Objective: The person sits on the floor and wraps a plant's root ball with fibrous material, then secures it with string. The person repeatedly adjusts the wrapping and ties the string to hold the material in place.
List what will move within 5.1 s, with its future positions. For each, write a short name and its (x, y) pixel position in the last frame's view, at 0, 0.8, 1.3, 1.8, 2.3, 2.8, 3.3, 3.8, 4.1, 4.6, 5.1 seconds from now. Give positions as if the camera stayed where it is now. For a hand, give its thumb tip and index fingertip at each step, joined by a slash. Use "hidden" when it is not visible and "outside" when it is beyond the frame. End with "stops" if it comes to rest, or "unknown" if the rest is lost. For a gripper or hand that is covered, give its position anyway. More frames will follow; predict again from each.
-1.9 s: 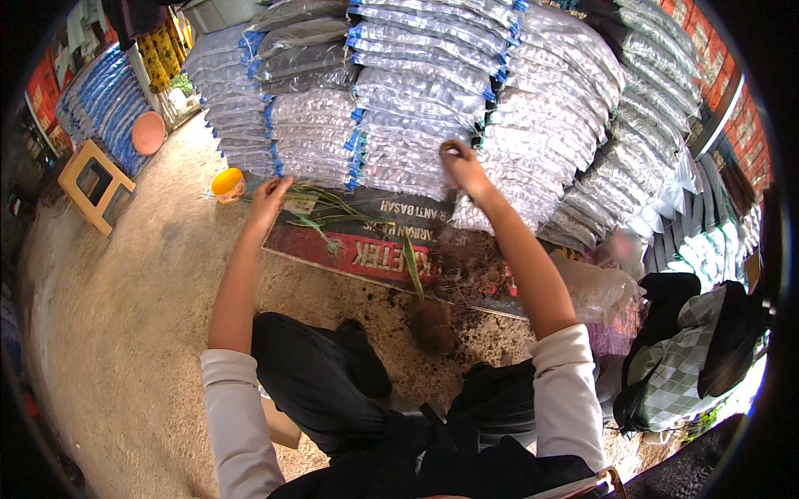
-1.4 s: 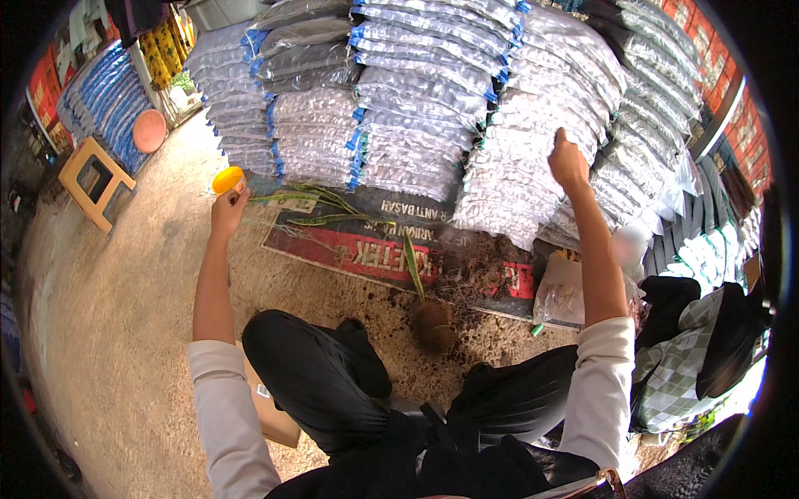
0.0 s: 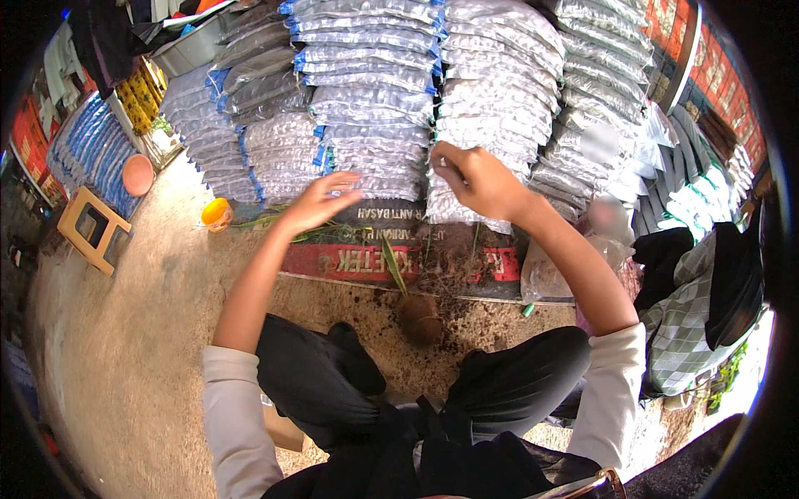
snake plant with fiber-wrapped root ball: (419, 318) (419, 318) (419, 318) (419, 318) (419, 318) (413, 321) (417, 320) (419, 319) (426, 270) (411, 189) (400, 212)
thin pale string: (397, 168) (465, 288) (474, 290) (502, 286) (484, 288) (501, 290) (505, 286) (509, 280) (517, 252) (528, 199) (438, 224)
left hand: (358, 199)/(357, 178) (388, 269)/(394, 280) (375, 268)/(377, 278) (459, 279)/(457, 283) (478, 288)/(470, 290) (408, 317)/(385, 324) (429, 318)/(392, 326) (426, 314)/(407, 326) (423, 270)/(418, 278) (412, 188)/(402, 180) (407, 218)/(390, 202)
right hand: (449, 173)/(443, 163) (546, 270)/(547, 263) (572, 282)/(578, 277) (545, 278)/(547, 268) (488, 299)/(484, 300) (504, 290)/(502, 294) (509, 286)/(507, 289) (512, 278)/(509, 280) (519, 247)/(517, 250) (536, 199)/(534, 202) (448, 205)/(448, 201)

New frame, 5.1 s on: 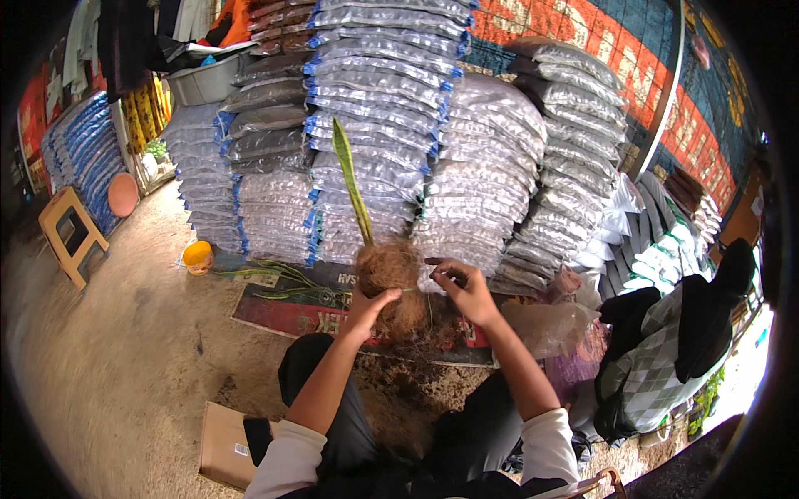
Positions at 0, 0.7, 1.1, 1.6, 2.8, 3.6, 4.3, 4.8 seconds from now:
snake plant with fiber-wrapped root ball: (392, 282) (404, 283) (405, 285) (400, 290) (410, 293) (373, 298) (343, 297) (367, 312)
thin pale string: (428, 294) (407, 286) (405, 288) (399, 294) (403, 284) (421, 280) (492, 297) (393, 308)
left hand: (400, 288)/(381, 272) (367, 272)/(390, 277) (374, 279)/(386, 284) (380, 284)/(387, 285) (379, 286)/(390, 288) (356, 277)/(362, 286) (331, 272)/(342, 278) (359, 287)/(364, 287)
right hand: (439, 279)/(438, 275) (412, 289)/(413, 284) (410, 293)/(409, 286) (409, 299)/(408, 294) (411, 300)/(410, 291) (449, 273)/(445, 273) (474, 301)/(473, 297) (389, 323)/(386, 314)

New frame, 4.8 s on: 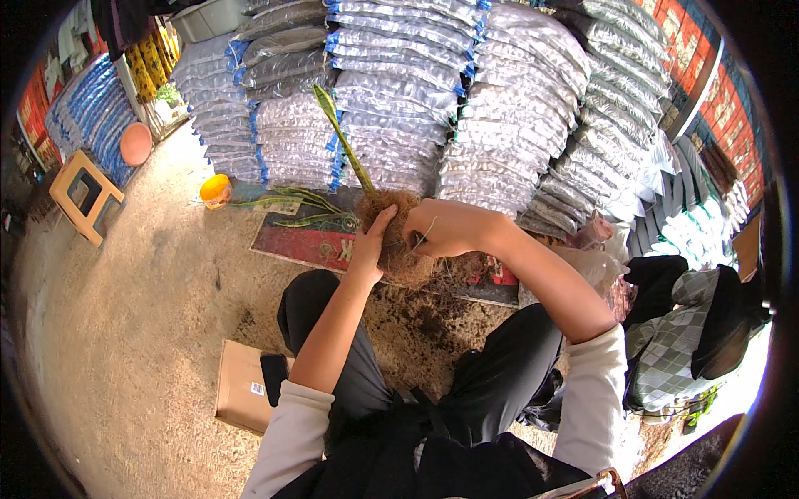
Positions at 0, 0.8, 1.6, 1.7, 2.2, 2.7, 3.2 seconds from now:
snake plant with fiber-wrapped root ball: (397, 236) (382, 227) (407, 238) (404, 236) (406, 236) (413, 235) (421, 238)
thin pale string: (424, 233) (495, 240) (411, 246) (408, 242) (402, 238) (414, 235) (449, 187)
left hand: (387, 210)/(393, 210) (364, 198)/(379, 200) (396, 210)/(398, 209) (396, 210)/(392, 209) (389, 209)/(401, 205) (416, 230)/(402, 210) (428, 241)/(413, 211)
right hand: (420, 250)/(416, 241) (503, 234)/(505, 226) (412, 236)/(412, 223) (409, 227)/(410, 214) (405, 219)/(401, 207) (420, 217)/(422, 208) (469, 153)/(472, 147)

